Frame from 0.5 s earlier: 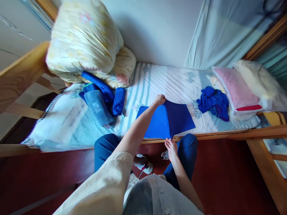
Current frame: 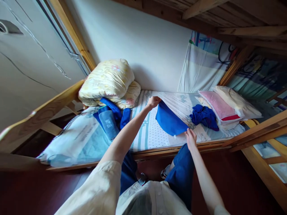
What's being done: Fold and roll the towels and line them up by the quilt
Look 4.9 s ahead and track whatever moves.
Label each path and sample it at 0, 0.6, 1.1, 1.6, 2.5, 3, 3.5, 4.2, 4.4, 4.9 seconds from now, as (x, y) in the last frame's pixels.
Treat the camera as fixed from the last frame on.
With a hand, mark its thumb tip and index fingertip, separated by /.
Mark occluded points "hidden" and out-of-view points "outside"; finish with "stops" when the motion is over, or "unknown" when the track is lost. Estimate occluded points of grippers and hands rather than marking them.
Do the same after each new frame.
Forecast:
blue towel with white tag: (170, 120) (172, 111) (166, 116) (161, 133) (159, 117) (158, 130) (159, 132) (158, 134) stops
left hand: (161, 100)/(161, 100) (152, 87)/(147, 84) (143, 95)/(139, 94) (134, 118)/(131, 115) (140, 120)/(140, 118) (143, 143)/(141, 142) unknown
right hand: (187, 128)/(187, 130) (199, 103)/(200, 100) (193, 111)/(195, 107) (189, 122)/(191, 119) (174, 123)/(174, 120) (170, 141)/(171, 141) (172, 144)/(173, 144) (170, 144)/(173, 144) (169, 140)/(173, 140) (167, 128)/(171, 128)

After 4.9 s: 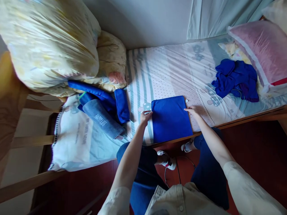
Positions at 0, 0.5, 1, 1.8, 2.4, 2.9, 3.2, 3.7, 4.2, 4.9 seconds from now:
blue towel with white tag: (171, 119) (171, 120) (171, 120) (169, 118) (168, 114) (170, 115) (170, 115) (170, 114) (171, 117) (171, 114)
left hand: (153, 111)/(149, 111) (153, 103)/(153, 101) (152, 101)/(153, 100) (162, 106)/(159, 100) (165, 116)/(162, 109) (161, 129)/(156, 122) (160, 137)/(155, 130) (156, 137)/(155, 134) unknown
right hand: (183, 109)/(188, 109) (180, 98)/(182, 97) (181, 95)/(182, 95) (172, 106)/(171, 99) (172, 114)/(172, 106) (181, 119)/(181, 111) (186, 130)/(186, 121) (189, 129)/(190, 127) (191, 130)/(190, 130) (190, 126)/(189, 124)

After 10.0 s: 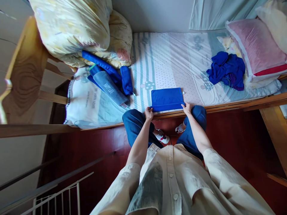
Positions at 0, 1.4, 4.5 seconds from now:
left hand: (151, 107)/(151, 108) (156, 108)/(158, 104) unknown

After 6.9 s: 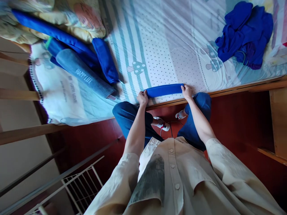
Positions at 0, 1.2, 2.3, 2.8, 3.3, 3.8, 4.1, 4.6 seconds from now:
blue towel with white tag: (165, 91) (168, 88) (98, 61) (104, 68) (103, 70) (104, 73) stops
left hand: (144, 90)/(145, 93) (142, 93)/(141, 90) (118, 82)/(110, 80) (117, 83)/(113, 83) (114, 82)/(110, 80) (111, 81)/(88, 76) (130, 92)/(125, 81) (153, 95)/(154, 91)
right hand: (181, 85)/(181, 88) (158, 94)/(153, 85) (66, 72)/(75, 59) (79, 77)/(83, 64) (82, 77)/(83, 63) (84, 79)/(93, 53) (144, 96)/(151, 84) (202, 96)/(202, 93)

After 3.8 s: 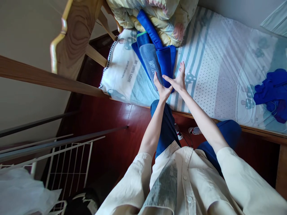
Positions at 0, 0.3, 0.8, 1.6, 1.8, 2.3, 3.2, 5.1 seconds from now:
blue towel: (270, 90) (270, 90) (270, 90) (270, 90) (270, 90) (281, 90) (225, 120) (188, 128)
left hand: (174, 83)/(160, 72) (177, 95)/(178, 86) (191, 106)/(192, 103) (198, 105)/(196, 108) (197, 106)/(196, 108) (198, 106)/(196, 107) (203, 140)/(204, 136) (124, 152)/(113, 104)
right hand: (163, 75)/(179, 61) (192, 105)/(198, 97) (236, 126)/(236, 123) (247, 109)/(249, 108) (250, 104)/(252, 103) (261, 102)/(260, 98) (214, 137)/(210, 133) outside

